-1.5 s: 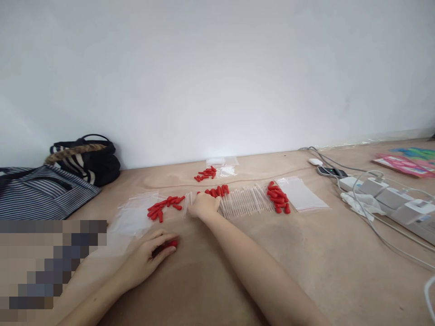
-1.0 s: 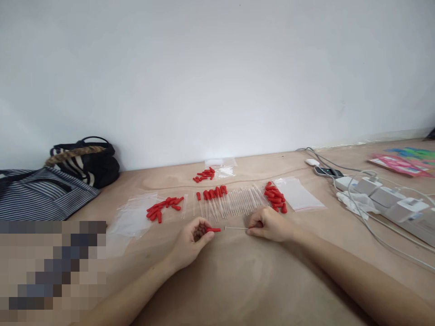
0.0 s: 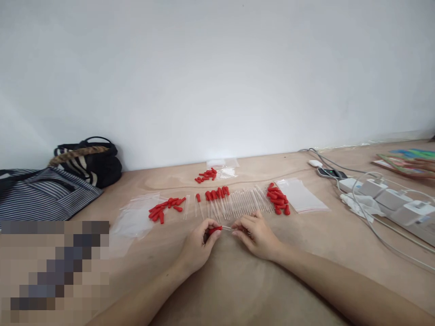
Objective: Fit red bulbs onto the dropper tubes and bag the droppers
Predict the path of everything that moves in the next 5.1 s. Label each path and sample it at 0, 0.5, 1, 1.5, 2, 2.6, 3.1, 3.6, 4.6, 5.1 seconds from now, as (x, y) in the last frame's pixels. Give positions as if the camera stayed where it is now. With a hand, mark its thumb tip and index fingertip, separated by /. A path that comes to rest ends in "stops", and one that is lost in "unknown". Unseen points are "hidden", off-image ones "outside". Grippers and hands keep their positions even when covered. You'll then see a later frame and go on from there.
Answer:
red rubber bulb: (214, 230) (213, 231) (218, 238) (216, 236) (222, 205) (216, 193) stops
clear glass dropper tube: (230, 229) (230, 232) (232, 238) (231, 235) (234, 215) (218, 208) stops
clear glass dropper tube: hidden hidden hidden hidden hidden hidden hidden hidden (232, 210) (233, 223)
left hand: (219, 230)/(220, 231) (220, 231)/(220, 231) (225, 240)/(226, 239) (223, 238)/(224, 235) (189, 209)/(191, 208) (178, 207)/(177, 209) (191, 205)/(194, 208) (193, 208)/(194, 209) (220, 225)/(217, 212) (220, 225)/(212, 223)
right hand: (235, 232)/(234, 233) (233, 237)/(229, 238) (236, 243)/(231, 243) (235, 240)/(230, 237) (242, 224)/(244, 229) (221, 205)/(223, 213) (226, 210)/(231, 219) (229, 219)/(234, 228) (243, 210)/(237, 211) (236, 226)/(230, 225)

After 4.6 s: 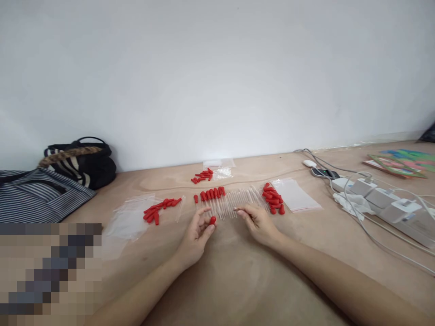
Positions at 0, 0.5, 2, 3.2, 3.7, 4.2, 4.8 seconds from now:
red rubber bulb: (213, 220) (210, 224) (210, 231) (206, 230) (203, 220) (191, 200) (189, 199)
clear glass dropper tube: (228, 211) (228, 224) (226, 228) (222, 228) (219, 224) (190, 220) (191, 215)
left hand: (216, 226)/(213, 212) (216, 226)/(207, 224) (216, 235)/(217, 230) (217, 232)/(216, 226) (216, 223)/(208, 217) (195, 204)/(192, 196) (181, 210)/(178, 214)
right hand: (239, 210)/(233, 211) (232, 226)/(226, 225) (235, 228)/(227, 227) (228, 228)/(221, 230) (223, 226)/(217, 229) (230, 227)/(223, 226) (232, 225)/(226, 226)

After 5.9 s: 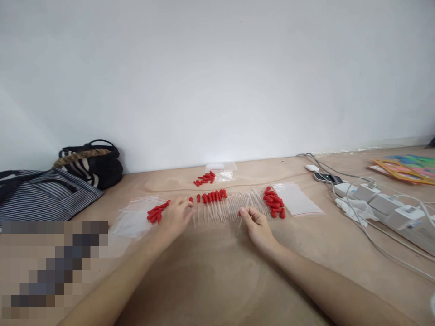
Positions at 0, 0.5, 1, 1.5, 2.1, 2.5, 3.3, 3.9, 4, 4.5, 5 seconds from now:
red rubber bulb: hidden hidden (201, 213) (213, 226) (208, 231) (209, 236) (211, 236) (187, 201) (184, 199) (189, 199) (189, 200)
clear glass dropper tube: (241, 223) (238, 230) (233, 219) (224, 228) (222, 233) (222, 237) (224, 235) (197, 223) (190, 224) (192, 215) (192, 216)
left hand: (194, 210)/(195, 211) (183, 201)/(182, 203) (201, 214)/(202, 214) (217, 231)/(214, 229) (216, 233)/(213, 230) (217, 241)/(215, 236) (219, 240)/(220, 237) (203, 212)/(200, 208) (196, 206)/(192, 199) (194, 203)/(188, 195) (175, 206)/(173, 201)
right hand: (241, 209)/(239, 219) (234, 221)/(237, 230) (234, 221)/(227, 219) (230, 231)/(222, 231) (229, 239)/(220, 240) (233, 242)/(222, 245) (230, 235)/(225, 240) (223, 237)/(217, 232) (227, 235)/(221, 231) (233, 231)/(227, 229) (233, 231)/(226, 229)

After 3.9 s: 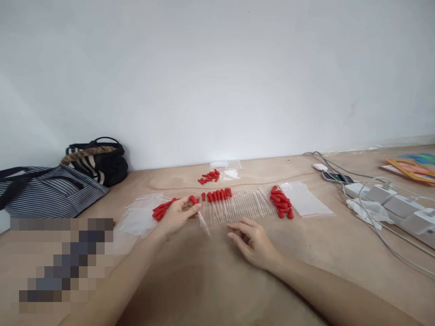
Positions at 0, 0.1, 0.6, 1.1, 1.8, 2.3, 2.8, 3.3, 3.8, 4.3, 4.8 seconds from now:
clear glass dropper tube: (203, 222) (196, 222) (197, 213) stops
red rubber bulb: hidden hidden hidden hidden hidden hidden (185, 208) (223, 217) (213, 227) (211, 230) (213, 235)
clear glass dropper tube: (186, 210) (186, 210) (186, 210) (186, 210) (187, 203) (190, 204) (190, 206) (229, 236) (233, 224) (225, 230) (225, 235)
left hand: (209, 211)/(205, 206) (201, 204)/(197, 197) (198, 200)/(192, 192) (179, 203)/(177, 198) (189, 203)/(180, 209) (189, 208)/(182, 211) (185, 211)/(184, 212) (233, 219)/(226, 220) (219, 230)/(216, 230) (218, 230)/(217, 228) (220, 239)/(220, 234)
right hand: (229, 236)/(223, 231) (233, 234)/(227, 230) (239, 230)/(232, 228) (238, 230)/(231, 228) (238, 231)/(231, 230) (239, 231)/(231, 229) (238, 231)/(231, 230) (228, 231)/(225, 216) (237, 225)/(227, 223) (232, 236)/(222, 234) (235, 240)/(224, 240)

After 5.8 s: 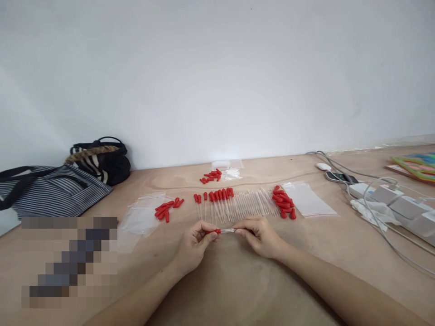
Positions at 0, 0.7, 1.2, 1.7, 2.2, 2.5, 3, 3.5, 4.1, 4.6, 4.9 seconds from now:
red rubber bulb: (213, 233) (190, 202) (191, 197) stops
clear glass dropper tube: (229, 231) (207, 222) (193, 214) stops
red rubber bulb: hidden hidden hidden hidden hidden hidden hidden (183, 202) (218, 227) (215, 227) (214, 230)
clear glass dropper tube: hidden hidden hidden hidden hidden hidden hidden (234, 210) (239, 219) (231, 229) (231, 232)
left hand: (219, 235)/(215, 235) (200, 205)/(193, 204) (195, 199)/(193, 196) (169, 205)/(170, 205) (174, 208)/(175, 208) (174, 208)/(175, 208) (178, 208)/(174, 204) (185, 205)/(186, 204) (221, 231)/(223, 228) stops
right hand: (237, 230)/(231, 234) (229, 241)/(224, 237) (238, 228)/(233, 233) (242, 205)/(240, 204) (232, 203)/(230, 205) (235, 202)/(233, 201) (226, 203)/(232, 202) (232, 206)/(236, 210) (246, 227)/(246, 229) (240, 235)/(238, 238) (238, 238)/(239, 244)

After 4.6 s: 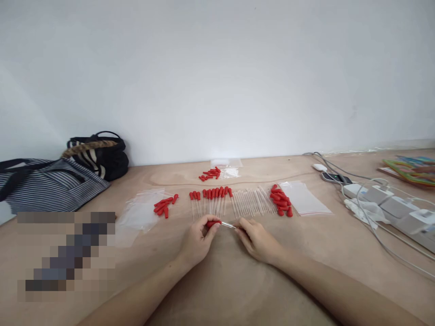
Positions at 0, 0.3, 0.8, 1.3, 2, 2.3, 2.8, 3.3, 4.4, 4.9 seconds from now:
red rubber bulb: (213, 224) (213, 226) (216, 230) (217, 234) (198, 198) (185, 196) stops
clear glass dropper tube: (229, 225) (229, 228) (231, 230) (231, 232) (214, 222) (186, 217) (189, 212) stops
red rubber bulb: (175, 197) (175, 197) (175, 197) (175, 197) (175, 197) (175, 197) (175, 197) (175, 197) (215, 237) (215, 235)
clear glass dropper tube: hidden hidden hidden hidden hidden hidden hidden (232, 202) (232, 227) (231, 232)
left hand: (218, 225)/(220, 223) (220, 227)/(221, 223) (223, 234)/(224, 229) (225, 236)/(227, 234) (209, 207)/(204, 204) (193, 203)/(188, 202) (174, 196)/(173, 197) (180, 197)/(175, 199) (220, 239)/(221, 239) (218, 236)/(219, 238)
right hand: (238, 231)/(236, 234) (237, 233)/(237, 240) (240, 233)/(237, 239) (238, 233)/(234, 237) (231, 229)/(229, 232) (238, 222)/(236, 227) (240, 212)/(239, 214) (235, 204)/(237, 206) (246, 227)/(238, 226) (238, 233)/(236, 232)

